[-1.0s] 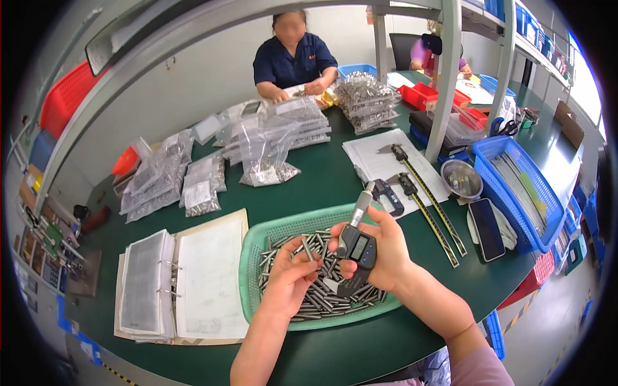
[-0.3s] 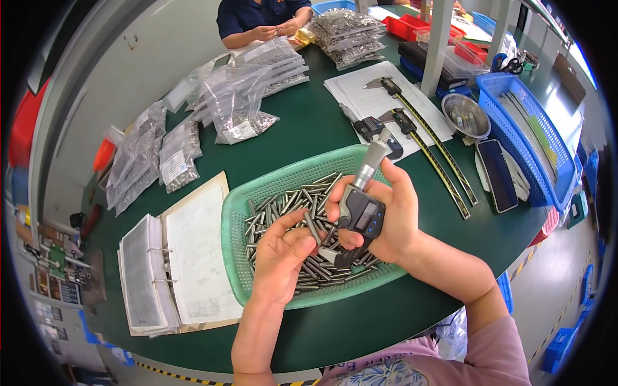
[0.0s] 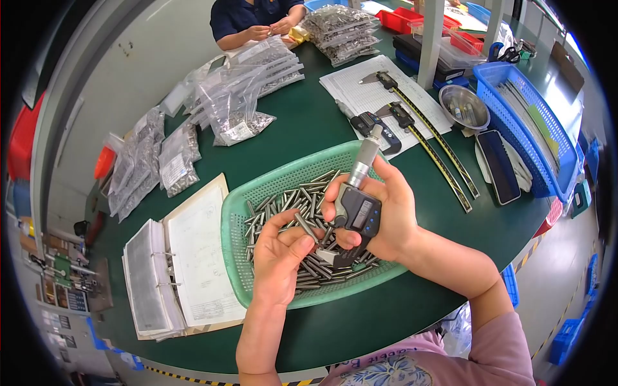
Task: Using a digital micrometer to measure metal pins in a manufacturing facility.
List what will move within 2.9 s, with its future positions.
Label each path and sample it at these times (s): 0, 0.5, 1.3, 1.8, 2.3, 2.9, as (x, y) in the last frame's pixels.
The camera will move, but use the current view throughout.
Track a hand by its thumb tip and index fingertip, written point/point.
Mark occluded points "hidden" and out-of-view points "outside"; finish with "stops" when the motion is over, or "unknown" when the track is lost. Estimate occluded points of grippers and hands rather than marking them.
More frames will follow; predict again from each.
left hand: (309, 237)/(298, 211) (311, 240)/(293, 216) (307, 240)/(306, 222) (306, 240)/(304, 223) (309, 242)/(305, 219) (299, 234)/(304, 212)

